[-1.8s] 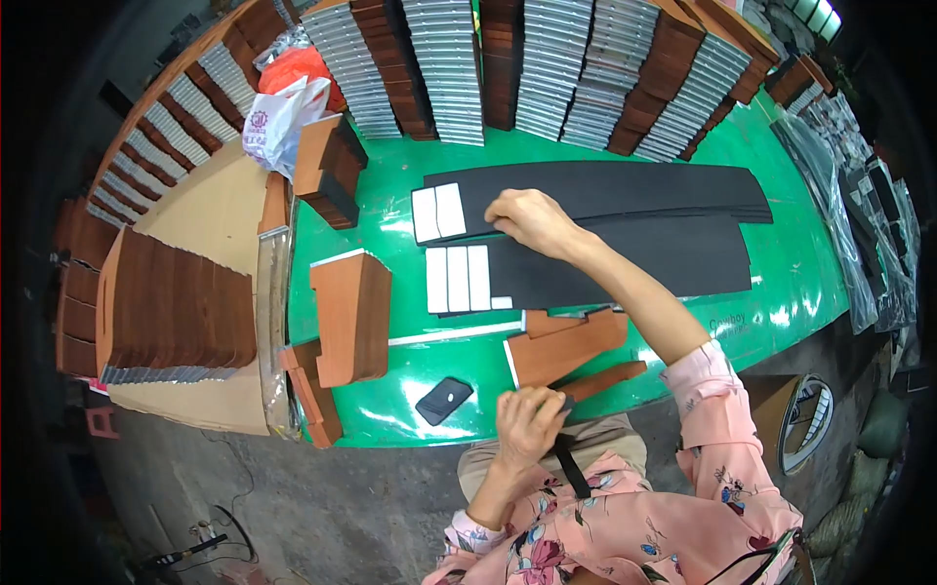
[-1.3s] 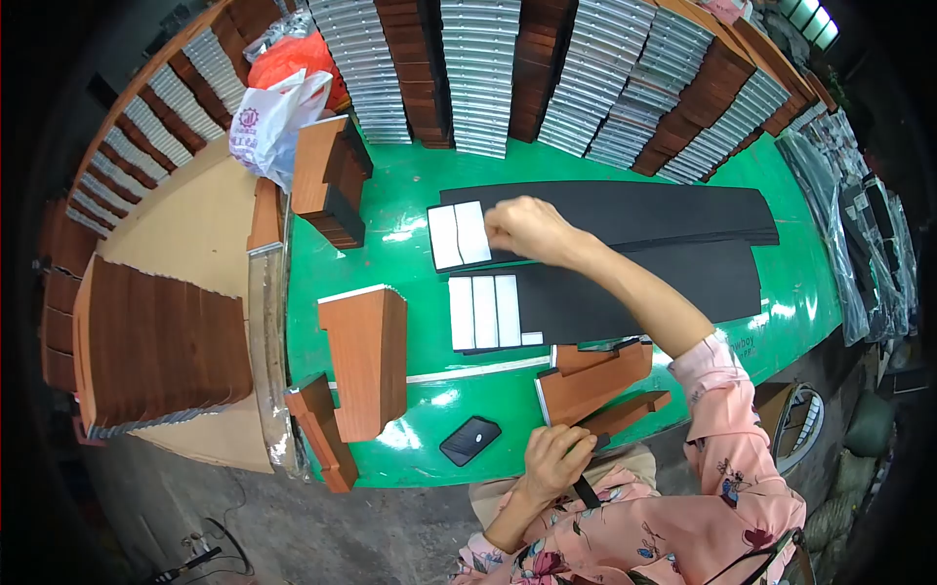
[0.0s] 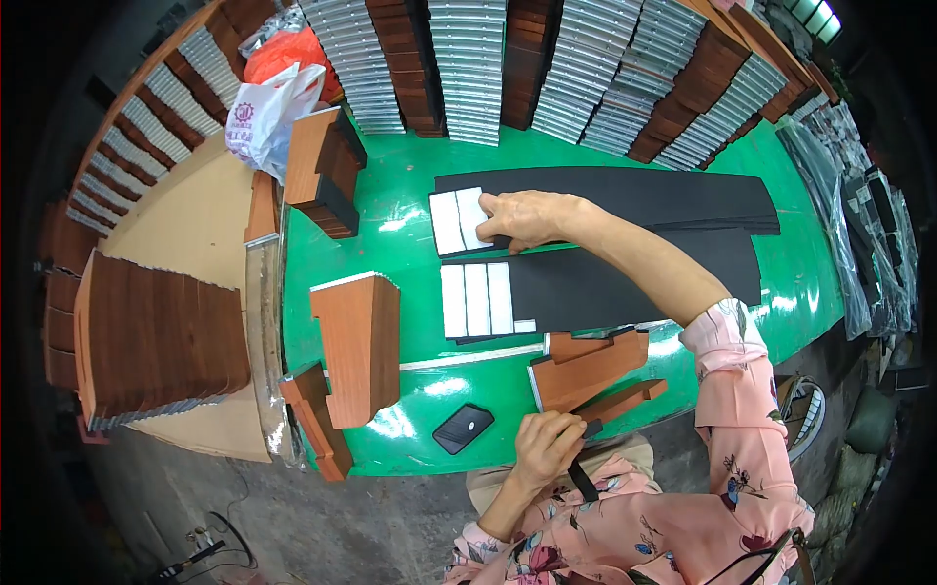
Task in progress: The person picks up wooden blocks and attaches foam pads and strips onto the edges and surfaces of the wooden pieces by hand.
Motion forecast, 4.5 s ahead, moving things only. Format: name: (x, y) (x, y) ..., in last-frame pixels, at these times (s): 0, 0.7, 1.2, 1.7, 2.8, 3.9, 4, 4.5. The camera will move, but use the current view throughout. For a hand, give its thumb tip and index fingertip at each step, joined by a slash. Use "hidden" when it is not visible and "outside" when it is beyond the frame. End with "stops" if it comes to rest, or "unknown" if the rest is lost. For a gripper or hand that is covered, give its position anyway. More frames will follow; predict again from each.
notched wooden block: (615, 405) (616, 407) (616, 405) (618, 406) (597, 413) stops
small black foam pad: (496, 231) (502, 222) (518, 233) (627, 267) (644, 399) stops
right hand: (513, 252)/(489, 241) (519, 251)/(497, 234) (514, 251)/(513, 234) (639, 280)/(630, 253) (652, 411)/(654, 392) stops

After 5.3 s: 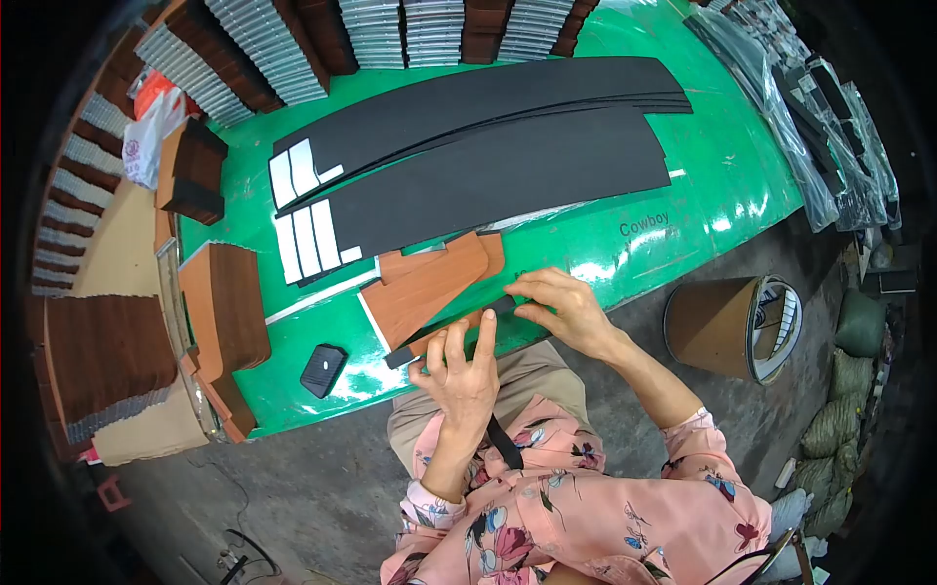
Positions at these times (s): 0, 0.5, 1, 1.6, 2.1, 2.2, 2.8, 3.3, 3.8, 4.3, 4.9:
notched wooden block: (451, 331) (451, 331) (451, 330) (449, 332) (419, 319) (417, 314) (424, 279) stops
notched wooden block: (201, 310) (201, 310) (201, 310) (201, 310) (201, 310) (201, 310) (201, 310) (203, 311) (235, 364) (425, 360) (459, 348)
small black foam pad: (501, 306) (501, 307) (502, 307) (499, 308) (464, 261) (459, 260) (465, 225) stops
small black foam pad: hidden hidden hidden hidden hidden hidden hidden (344, 199) (344, 211) (386, 193) (423, 218)
left hand: (478, 345)/(488, 318) (481, 341)/(489, 317) (478, 343)/(489, 318) (479, 369)/(488, 351) (351, 359)/(323, 338) (366, 347)/(340, 321) (335, 337)/(320, 314) (219, 353)/(191, 341) (274, 407)/(231, 401) (516, 386)/(492, 362) (332, 395)/(293, 373)
right hand: (518, 315)/(511, 287) (520, 310)/(517, 294) (521, 312)/(514, 295) (505, 320)/(493, 299) (475, 299)/(466, 249) (476, 310)/(458, 255) (502, 254)/(461, 208) (351, 202)/(349, 186) (356, 212)/(356, 208) (392, 187)/(387, 196) (435, 214)/(430, 212)

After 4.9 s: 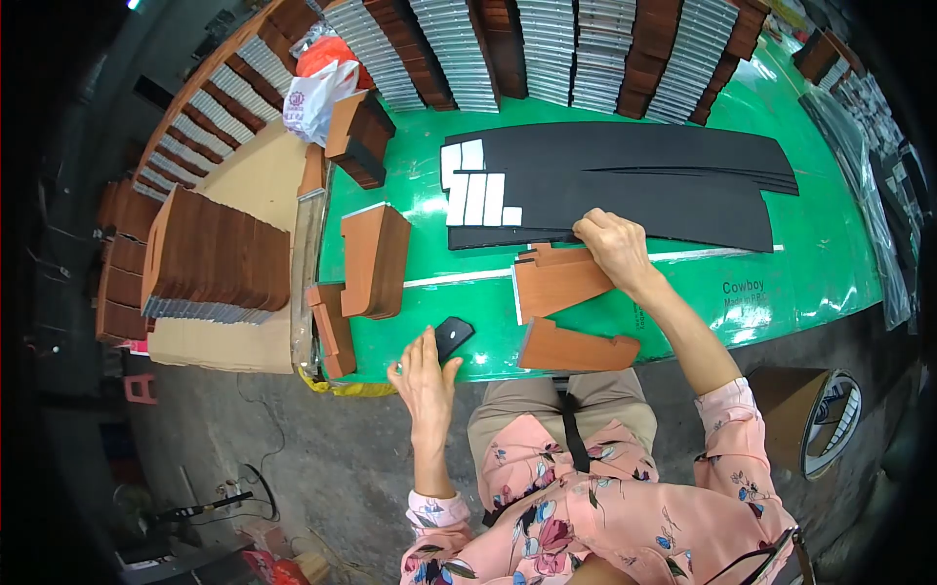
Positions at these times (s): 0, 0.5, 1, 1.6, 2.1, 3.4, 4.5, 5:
small black foam pad: (577, 234) (588, 225) (584, 261) (630, 311) (626, 315) (578, 393) (649, 352) (546, 352)
black phone: (451, 338) (457, 341) (506, 336) (523, 338) (482, 333) (464, 329) stops
left hand: (451, 361)/(425, 329) (458, 362)/(433, 332) (510, 361)/(478, 324) (529, 361)/(498, 324) (492, 355)/(459, 323) (561, 408)/(565, 395) (536, 359)/(524, 336) (554, 360)/(542, 340)
right hand: (587, 234)/(584, 231) (594, 220)/(592, 220) (598, 262)/(599, 255) (637, 311)/(634, 308) (634, 316)/(630, 312) (592, 405)/(582, 391) (645, 362)/(642, 340) (560, 364)/(550, 343)

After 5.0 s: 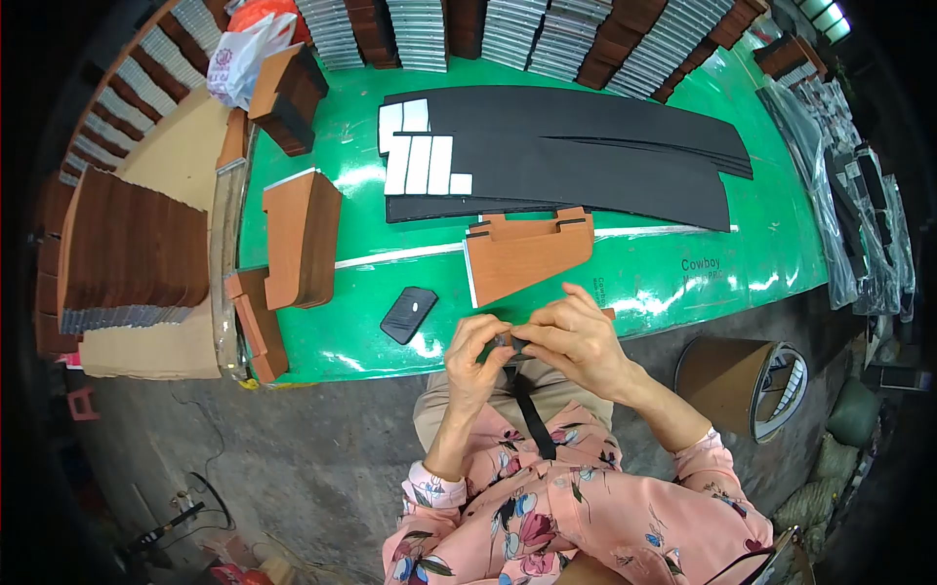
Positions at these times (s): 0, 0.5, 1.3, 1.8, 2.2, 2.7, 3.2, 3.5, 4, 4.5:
right hand: (530, 353)/(520, 331) (525, 351)/(515, 333) (525, 352)/(515, 333) (524, 351)/(515, 334) (545, 349)/(540, 324) (535, 344)/(533, 324) (535, 345)/(532, 325) (536, 345)/(533, 325) (535, 346)/(532, 326) (547, 344)/(524, 325)

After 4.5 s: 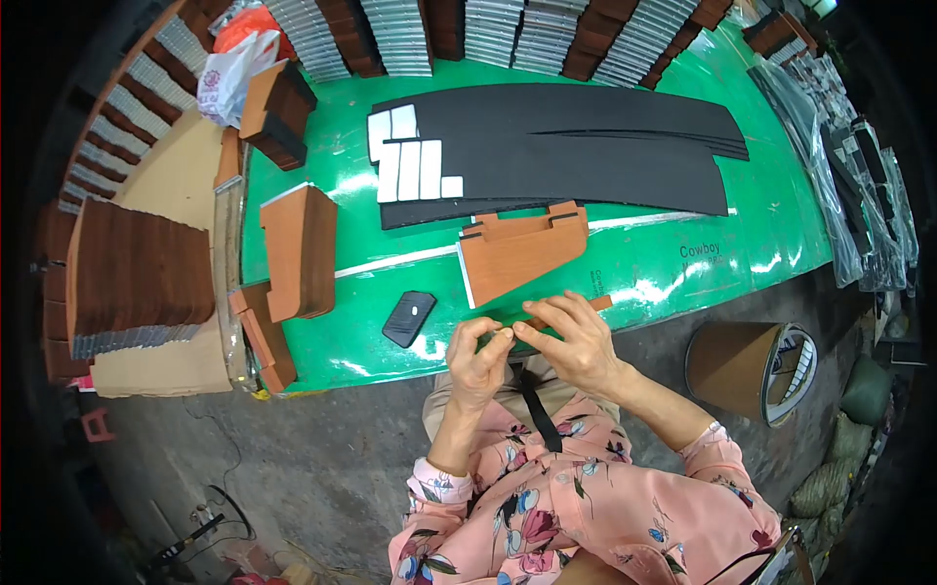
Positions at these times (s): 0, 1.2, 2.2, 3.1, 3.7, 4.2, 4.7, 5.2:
notched wooden block: (552, 316) (543, 303) (546, 307) (540, 307) (526, 316) stops
small black foam pad: (514, 333) (515, 329) (517, 330) (485, 326) (486, 336) stops
small black foam pad: (427, 117) (418, 114) (433, 110) (612, 288) (584, 291) stops
left hand: (511, 337)/(507, 331) (519, 336)/(502, 314) (518, 340)/(506, 315) (567, 329)/(561, 301) (558, 333)/(563, 306) unknown
right hand: (544, 340)/(519, 323) (430, 125)/(430, 125) (439, 103)/(440, 114) (603, 304)/(598, 282) (587, 309)/(583, 289) stops

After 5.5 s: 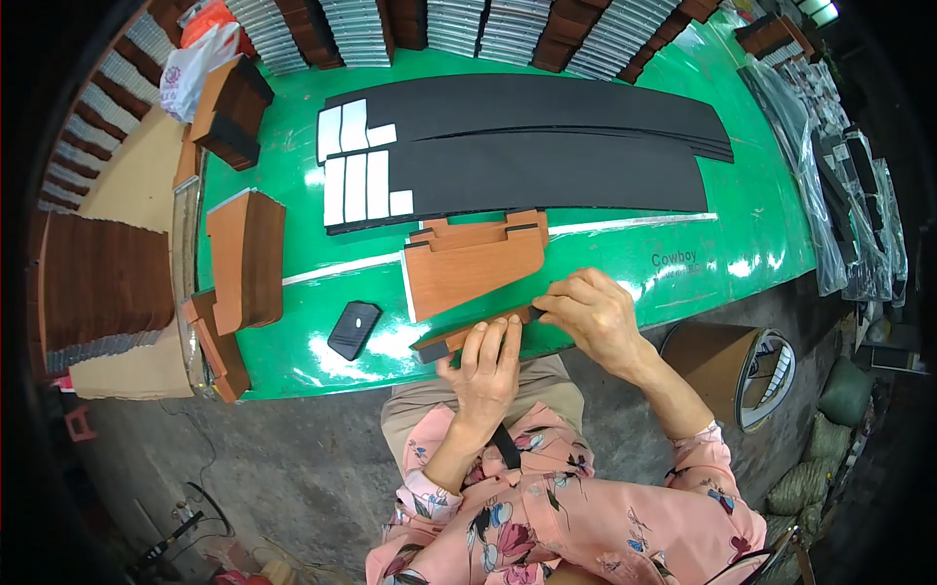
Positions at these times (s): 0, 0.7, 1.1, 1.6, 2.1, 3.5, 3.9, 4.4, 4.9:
right hand: (547, 322)/(543, 302) (540, 325)/(536, 306) (540, 325)/(535, 306) (540, 327)/(535, 307) (550, 328)/(542, 284) (535, 328)/(531, 309) (534, 328)/(531, 308) (578, 312)/(571, 284) (546, 323)/(541, 297)

